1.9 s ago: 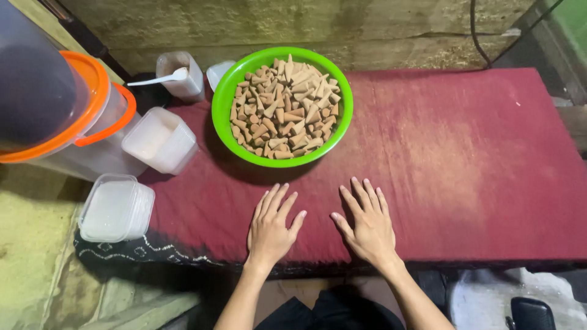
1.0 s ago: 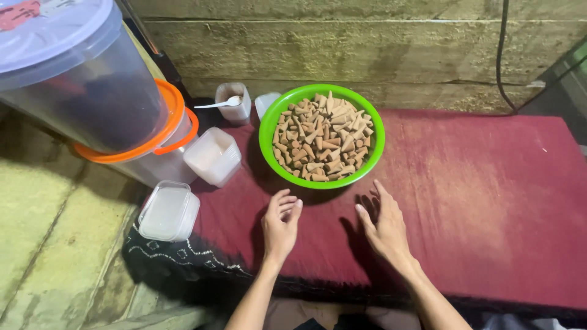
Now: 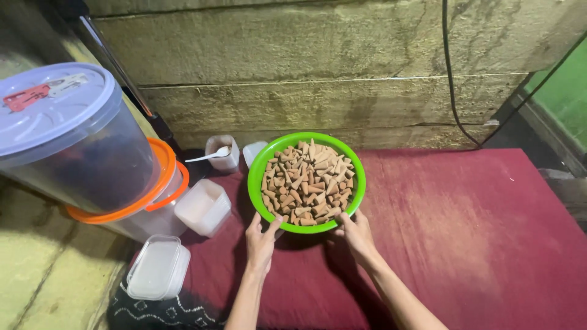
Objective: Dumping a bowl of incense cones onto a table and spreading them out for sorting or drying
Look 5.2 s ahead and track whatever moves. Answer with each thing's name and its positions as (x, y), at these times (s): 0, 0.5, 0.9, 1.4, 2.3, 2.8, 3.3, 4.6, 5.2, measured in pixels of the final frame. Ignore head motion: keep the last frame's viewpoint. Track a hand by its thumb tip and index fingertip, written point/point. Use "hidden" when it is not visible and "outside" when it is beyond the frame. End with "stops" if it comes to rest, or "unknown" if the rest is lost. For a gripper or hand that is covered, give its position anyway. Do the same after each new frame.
green plastic bowl: (306, 182) (328, 194) (371, 204) (436, 215) (504, 207) (502, 206) (515, 203) (503, 206) (499, 204)
pile of brown incense cones: (307, 183) (329, 195) (369, 205) (434, 215) (499, 208) (497, 208) (509, 205) (498, 207) (495, 206)
left hand: (280, 217)/(262, 202) (300, 228)/(292, 213) (340, 237)/(331, 220) (405, 241)/(392, 220) (471, 226)/(457, 211) (458, 233)/(441, 228) (476, 227)/(455, 195) (464, 208)/(439, 176) (441, 198)/(423, 175)
right hand: (333, 214)/(336, 207) (358, 233)/(360, 232) (400, 249)/(399, 247) (463, 266)/(462, 258) (539, 261)/(539, 252) (548, 261)/(544, 250) (554, 250)/(582, 243) (565, 249)/outside (562, 245)/outside

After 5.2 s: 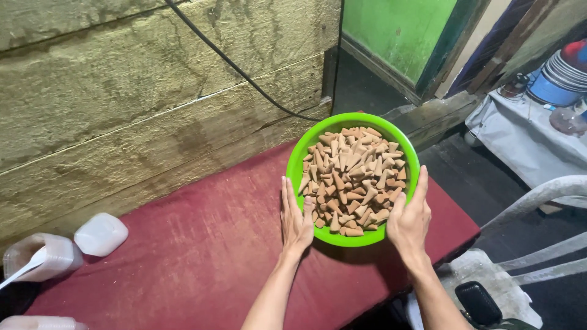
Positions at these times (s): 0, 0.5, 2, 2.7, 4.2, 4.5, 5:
green plastic bowl: (353, 180) (352, 180) (346, 183) (369, 177) (344, 179) (344, 178) (335, 180)
pile of brown incense cones: (353, 181) (349, 182) (341, 184) (365, 179) (339, 185) (324, 196) (320, 197)
left hand: (306, 196)/(288, 177) (301, 196)/(286, 178) (303, 252)/(300, 228) (326, 236)/(308, 214) (323, 222)/(292, 190) (351, 215)/(326, 181) (321, 222)/(306, 189)
right hand: (405, 199)/(425, 168) (402, 200)/(423, 169) (392, 206)/(418, 180) (419, 198)/(433, 189) (393, 199)/(402, 191) (391, 198)/(401, 190) (381, 199)/(389, 193)

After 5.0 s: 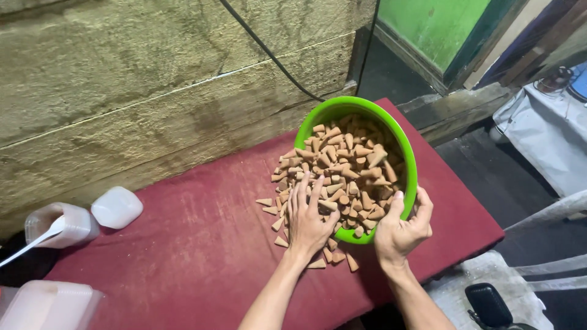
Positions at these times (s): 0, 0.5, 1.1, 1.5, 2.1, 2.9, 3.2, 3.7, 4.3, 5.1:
green plastic bowl: (356, 170) (326, 176) (326, 176) (325, 175) (328, 175) (334, 176) stops
pile of brown incense cones: (338, 186) (312, 192) (308, 193) (304, 193) (299, 197) (299, 195) (298, 194) (287, 200) (290, 198) (286, 202)
left hand: (336, 211)/(323, 177) (312, 214)/(290, 181) (338, 218)/(309, 174) (343, 205)/(332, 165) (290, 188)/(281, 175) (336, 252)/(337, 236) (301, 235)/(303, 224) (317, 209)/(291, 169) (304, 217)/(301, 176) (329, 218)/(314, 158)
right hand: (403, 194)/(413, 188) (376, 197)/(386, 190) (375, 197)/(385, 190) (375, 197)/(385, 190) (376, 198)/(388, 189) (381, 201)/(394, 194) (377, 201)/(393, 193) (380, 202)/(393, 194) (376, 201)/(393, 194) (377, 206)/(394, 198)

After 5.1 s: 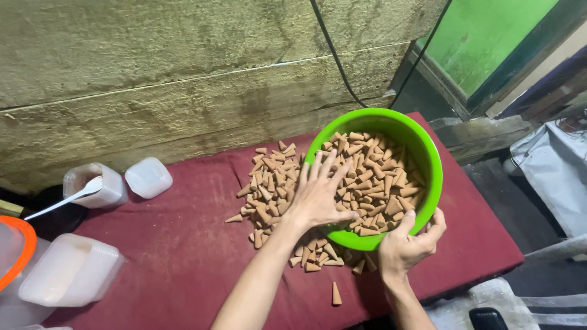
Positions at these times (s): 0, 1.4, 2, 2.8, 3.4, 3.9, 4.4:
left hand: (360, 219)/(353, 159) (301, 189)/(303, 160) (354, 217)/(353, 165) (374, 206)/(363, 160) (336, 183)/(327, 174) (337, 182)/(342, 170) (337, 186)/(349, 174)

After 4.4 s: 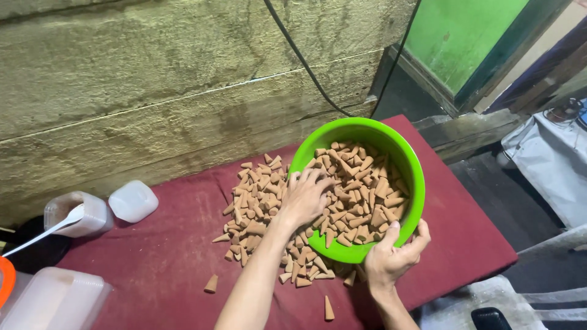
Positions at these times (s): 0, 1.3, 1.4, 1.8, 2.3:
left hand: (323, 196)/(335, 183) (293, 202)/(292, 190) (286, 202)/(284, 195) (342, 190)/(334, 159) (330, 204)/(322, 184)

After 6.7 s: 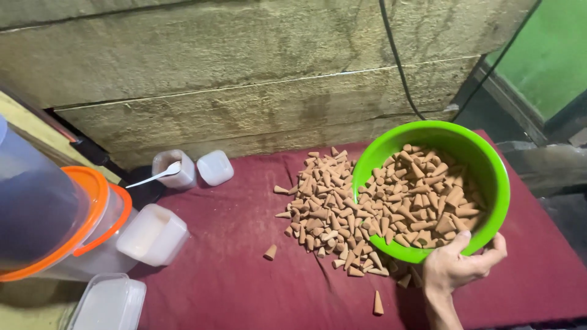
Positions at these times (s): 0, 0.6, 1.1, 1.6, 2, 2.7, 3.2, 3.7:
pile of brown incense cones: (353, 207) (353, 207) (353, 207) (361, 198) (358, 199) (360, 195) (356, 197) (355, 198)

